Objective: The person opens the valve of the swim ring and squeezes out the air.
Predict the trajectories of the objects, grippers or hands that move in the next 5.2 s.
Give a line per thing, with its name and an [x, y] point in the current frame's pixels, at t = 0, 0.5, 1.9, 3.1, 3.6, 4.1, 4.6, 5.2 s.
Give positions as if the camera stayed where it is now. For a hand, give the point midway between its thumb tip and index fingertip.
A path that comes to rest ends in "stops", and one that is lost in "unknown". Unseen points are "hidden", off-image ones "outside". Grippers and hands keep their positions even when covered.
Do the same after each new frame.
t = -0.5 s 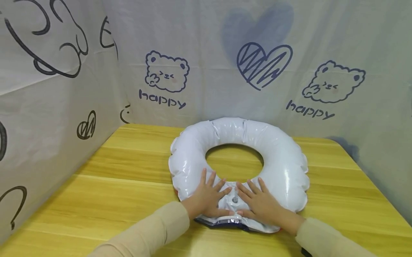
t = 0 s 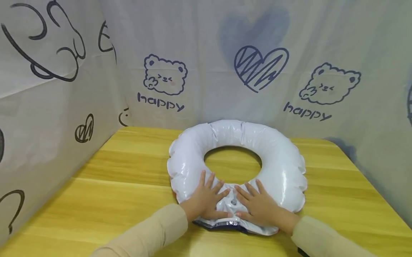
white inflatable swim ring: [236, 176] [236, 177] [233, 177] [229, 179] [226, 181] [224, 181] stops
left hand: [229, 199] [225, 197] [188, 174] [172, 155] [199, 162] [225, 193] [227, 202] unknown
right hand: [232, 199] [238, 188] [254, 191] [236, 205] [231, 206] [231, 199] [232, 202] [231, 204]

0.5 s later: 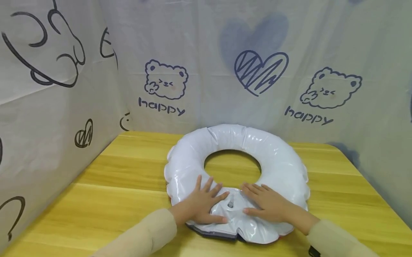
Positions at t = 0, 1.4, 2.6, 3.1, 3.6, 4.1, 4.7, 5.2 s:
white inflatable swim ring: [236, 182] [234, 181] [230, 184] [227, 185] stops
left hand: [225, 202] [189, 179] [172, 160] [199, 166] [225, 198] [227, 208] unknown
right hand: [239, 193] [255, 196] [236, 210] [232, 212] [231, 204] [233, 207] [231, 209] [229, 209]

